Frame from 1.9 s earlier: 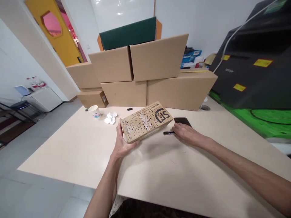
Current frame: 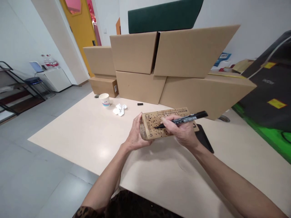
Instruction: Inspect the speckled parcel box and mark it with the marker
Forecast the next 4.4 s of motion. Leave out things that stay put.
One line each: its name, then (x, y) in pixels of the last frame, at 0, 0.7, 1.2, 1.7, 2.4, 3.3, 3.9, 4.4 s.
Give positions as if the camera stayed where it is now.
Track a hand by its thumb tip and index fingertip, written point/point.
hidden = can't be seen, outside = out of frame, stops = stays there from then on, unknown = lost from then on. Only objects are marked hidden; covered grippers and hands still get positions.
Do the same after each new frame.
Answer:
speckled cardboard parcel box: (166, 123) (166, 123) (166, 123) (162, 119) (152, 119) (165, 125) (161, 120) (158, 123)
black marker pen: (182, 120) (179, 129) (183, 132) (180, 151) hidden (194, 142) stops
left hand: (153, 142)/(142, 112) (153, 142)/(142, 112) (154, 142)/(142, 112) (153, 137)/(138, 110) (135, 122)/(126, 111) (136, 123)/(142, 123) (140, 124)/(140, 117) (126, 123)/(127, 109)
right hand: (161, 120)/(164, 127) (158, 127)/(161, 133) (163, 130)/(166, 137) (180, 155)/(180, 156) (179, 130)/(177, 118) unknown

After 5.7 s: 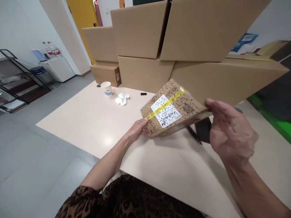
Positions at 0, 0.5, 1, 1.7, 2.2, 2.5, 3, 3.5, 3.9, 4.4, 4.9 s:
speckled cardboard parcel box: (173, 110) (174, 111) (159, 109) (156, 107) (154, 103) (169, 108) (172, 111) (167, 121) (181, 123) (173, 116) (177, 122)
left hand: (148, 115)/(152, 122) (147, 114)/(149, 119) (138, 111)/(135, 108) (142, 112)/(138, 104) (138, 105)/(134, 92) (154, 104)/(150, 90) (157, 111)/(162, 107) (152, 112)/(157, 105) (161, 132)/(163, 107) (153, 113)/(161, 107) (146, 110)/(158, 112)
right hand: (224, 123)/(219, 104) (208, 109)/(202, 105) (185, 121)/(185, 118) (175, 122)/(171, 115) (169, 126)/(166, 122) (173, 133)/(174, 125) (177, 136)/(176, 120) (184, 134)/(181, 120) (200, 138)/(197, 117) (198, 138)/(194, 122) (198, 138)/(191, 121)

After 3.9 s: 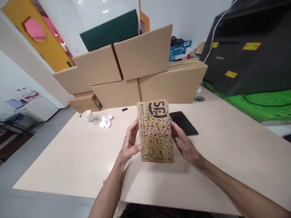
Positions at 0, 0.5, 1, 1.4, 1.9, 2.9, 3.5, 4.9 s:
speckled cardboard parcel box: (156, 131) (149, 126) (153, 131) (147, 129) (154, 122) (153, 119) (165, 114) (147, 117)
left hand: (141, 146)/(137, 122) (131, 131)/(138, 122) (122, 131)/(135, 128) (128, 126)/(139, 122) (139, 140)/(139, 121) (133, 126)/(141, 124) (140, 132)/(135, 120) (129, 116)/(120, 109)
right hand: (175, 139)/(168, 121) (175, 139)/(167, 126) (175, 139)/(166, 125) (171, 134)/(163, 126) (179, 134)/(168, 120) (165, 130)/(163, 119) (173, 122)/(166, 124) (165, 109)/(165, 104)

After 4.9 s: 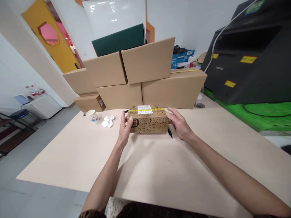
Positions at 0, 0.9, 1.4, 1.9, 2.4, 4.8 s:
speckled cardboard parcel box: (148, 119) (143, 117) (137, 124) (140, 124) (136, 121) hidden
black marker pen: (170, 131) (170, 131) (170, 131) (170, 131) (170, 131) (164, 129)
left hand: (131, 116)/(123, 110) (126, 127)/(122, 115) (122, 123)/(120, 117) (124, 127)/(117, 116) (115, 122)/(114, 122) unknown
right hand: (166, 112)/(166, 108) (168, 114)/(164, 110) (161, 121)/(156, 119) (160, 127)/(158, 114) (160, 128)/(158, 114) (161, 124)/(162, 127)

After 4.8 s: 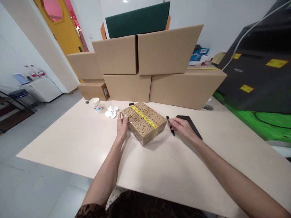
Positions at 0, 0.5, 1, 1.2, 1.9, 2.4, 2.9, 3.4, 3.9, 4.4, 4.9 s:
speckled cardboard parcel box: hidden (146, 122) (145, 123) (145, 123) (141, 122) (141, 123) (141, 124) (141, 124) (142, 124) (142, 125) (140, 127)
black marker pen: (170, 126) (168, 121) (168, 123) (180, 116) (168, 120) (163, 119) (163, 118) (163, 117) (170, 121) (164, 138) (164, 138)
right hand: (168, 120)/(168, 124) (167, 129)/(162, 129) (168, 127)/(172, 129) (173, 120)/(178, 120) (157, 126)/(159, 129) (155, 124)/(158, 128) (157, 125)/(160, 128) (157, 124)/(159, 126) (167, 126)/(170, 129) (180, 125)/(187, 125) (182, 126)/(192, 124)

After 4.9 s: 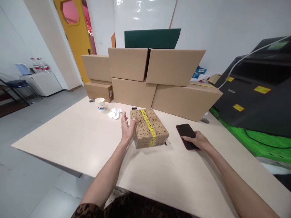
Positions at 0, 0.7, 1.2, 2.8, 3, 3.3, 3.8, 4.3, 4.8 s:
speckled cardboard parcel box: (149, 127) (149, 127) (149, 127) (149, 127) (149, 127) (149, 127) (149, 127) (149, 127) (155, 129)
black marker pen: (165, 143) (165, 143) (165, 143) (165, 143) (165, 143) (165, 143) (170, 136) (175, 130) hidden
black smartphone with red edge: (188, 136) (170, 137) (170, 138) (181, 133) (180, 135) (181, 135) (183, 135) stops
left hand: (135, 117)/(125, 111) (170, 151)/(169, 143) (169, 152)/(163, 139) (171, 157)/(170, 146) (173, 160)/(174, 155) (173, 161)/(175, 158) (174, 165)/(176, 161) (162, 160)/(169, 152) (131, 124)/(127, 116)
right hand: (181, 134)/(189, 133) (172, 134)/(171, 128) (170, 138)/(171, 133) (178, 132)/(184, 135) (180, 134)/(184, 135) (182, 135)/(186, 135) (166, 141)/(167, 143) (171, 133)/(171, 137) (180, 129)/(168, 121)

